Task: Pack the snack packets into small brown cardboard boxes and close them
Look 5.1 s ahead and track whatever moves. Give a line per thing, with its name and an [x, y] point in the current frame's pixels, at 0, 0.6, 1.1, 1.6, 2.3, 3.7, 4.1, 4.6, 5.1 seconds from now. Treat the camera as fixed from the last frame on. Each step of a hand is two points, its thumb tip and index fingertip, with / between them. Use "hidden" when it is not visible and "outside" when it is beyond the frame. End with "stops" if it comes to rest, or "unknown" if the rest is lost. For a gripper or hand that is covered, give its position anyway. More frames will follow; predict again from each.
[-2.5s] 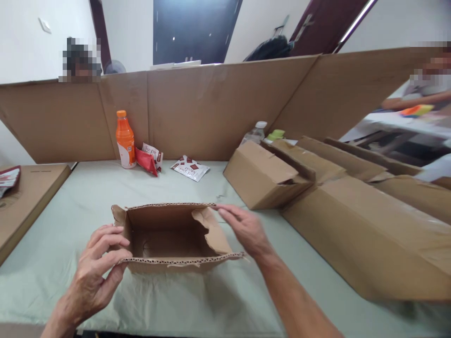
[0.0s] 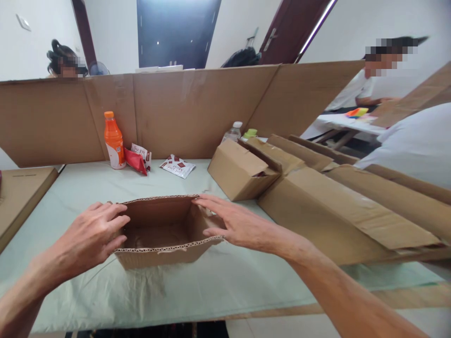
small brown cardboard box: [165, 232] [161, 228] [164, 235] [159, 231] [154, 225] [154, 223] [155, 218] [154, 225] [151, 230]
red snack packet: [135, 161] [135, 161] [135, 161] [135, 161] [135, 161] [135, 161] [133, 163] [160, 144] [152, 202]
left hand: [122, 229]/[128, 226] [126, 238]/[130, 208] [122, 273]/[132, 213] [123, 272]/[128, 215] [120, 274]/[127, 216] [125, 274]/[130, 221] [124, 244]/[132, 223] [127, 268]/[132, 221] [123, 264]/[113, 198]
right hand: [202, 230]/[189, 203] [191, 230]/[185, 198] [204, 254]/[189, 208] [199, 253]/[183, 208] [171, 162]/[169, 164] [173, 165]/[175, 168] [134, 164]/[139, 161] [173, 143]/[168, 140] [175, 194]/[171, 202]

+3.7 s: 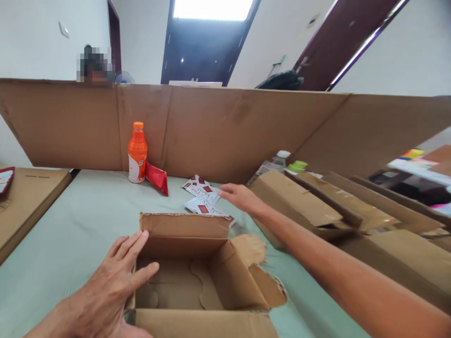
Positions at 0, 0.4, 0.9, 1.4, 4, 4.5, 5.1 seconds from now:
small brown cardboard box: [194, 277] [189, 264] [197, 282] [200, 299] [201, 287] [198, 291] [200, 291]
red snack packet: [157, 178] [156, 177] [206, 167] [219, 268] [186, 288] stops
white Super Meal packet: [204, 207] [204, 207] [204, 207] [204, 207] hidden [176, 267] [183, 270]
left hand: outside/[160, 266] [144, 289]/[160, 266] outside/[161, 264] outside/[145, 234] outside/[160, 243] [156, 316]/[150, 245] [155, 315]/[163, 264]
right hand: [208, 189]/[208, 193] [157, 178]/[161, 175] [221, 167]/[213, 162] [255, 260]/[238, 265] unknown

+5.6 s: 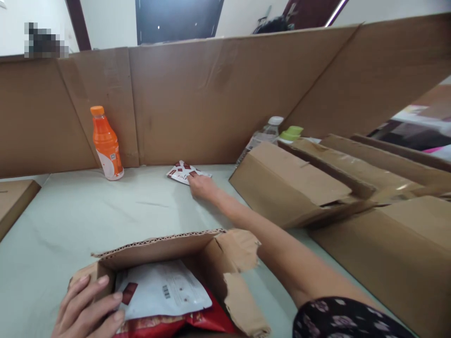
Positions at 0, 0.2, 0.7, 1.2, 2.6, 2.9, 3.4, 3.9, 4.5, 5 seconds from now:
small brown cardboard box: [175, 335] [176, 334] [178, 333] outside outside outside [175, 329] [175, 317] [170, 309] [170, 310]
white Super Meal packet: [187, 174] [188, 177] [237, 181] [146, 307] [153, 313] [153, 313] [153, 313] [153, 313] [153, 313] hidden
right hand: [185, 190]/[188, 183] [187, 194]/[189, 187] [261, 196]/[249, 191] [207, 290]/[179, 277] [274, 316]/[238, 271] [259, 275]/[239, 248] [225, 253]/[198, 241] [217, 268]/[199, 262] [220, 275]/[200, 265] [231, 284]/[221, 225]

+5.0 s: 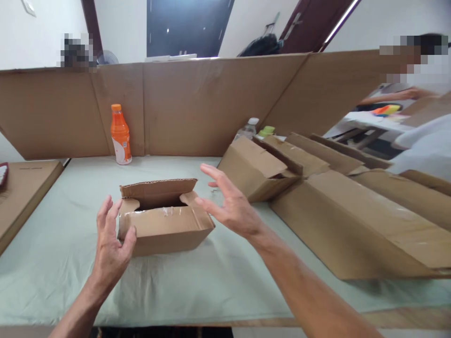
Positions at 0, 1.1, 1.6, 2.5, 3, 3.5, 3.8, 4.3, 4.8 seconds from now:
small brown cardboard box: [165, 221] [160, 221] [283, 248] [307, 221] stops
left hand: [129, 226]/[122, 201] [130, 219]/[134, 208] [177, 246]/[181, 222] [159, 286]/[172, 270] unknown
right hand: [197, 198]/[195, 172] [188, 240]/[171, 201] [314, 264]/[316, 234] [261, 250]/[255, 236] [192, 263]/[185, 246] [196, 287]/[188, 265] [197, 289]/[190, 268] [201, 299]/[191, 277] [203, 302]/[193, 278]

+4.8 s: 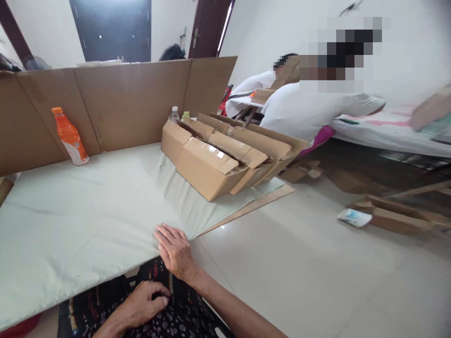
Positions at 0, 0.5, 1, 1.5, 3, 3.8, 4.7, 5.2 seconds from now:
right hand: [161, 245]/[152, 233] [162, 246]/[152, 234] [163, 247]/[152, 235] [163, 247]/[152, 236] [163, 248]/[154, 238] [162, 248]/[153, 238] [163, 246]/[153, 238] [218, 166]/[220, 154]

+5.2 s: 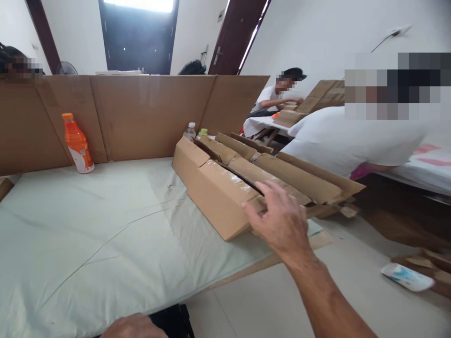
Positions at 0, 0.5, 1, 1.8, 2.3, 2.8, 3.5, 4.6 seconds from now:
small brown cardboard box: [225, 198] [225, 200] [161, 263] [171, 289] [163, 269] [148, 250] [150, 251] [152, 240]
red snack packet: hidden hidden [151, 274] [151, 274] [151, 274] [151, 274] [151, 274] [124, 187]
white Super Meal packet: hidden hidden [154, 243] [149, 269] [148, 217] [147, 182] [97, 171] [97, 171]
white Super Meal packet: hidden hidden [152, 231] [145, 257] [142, 207] [139, 173] [103, 166] [103, 166]
right hand: [242, 202]/[246, 187] [234, 201]/[226, 200] [209, 285]/[183, 276] [165, 265]/[153, 258] unknown

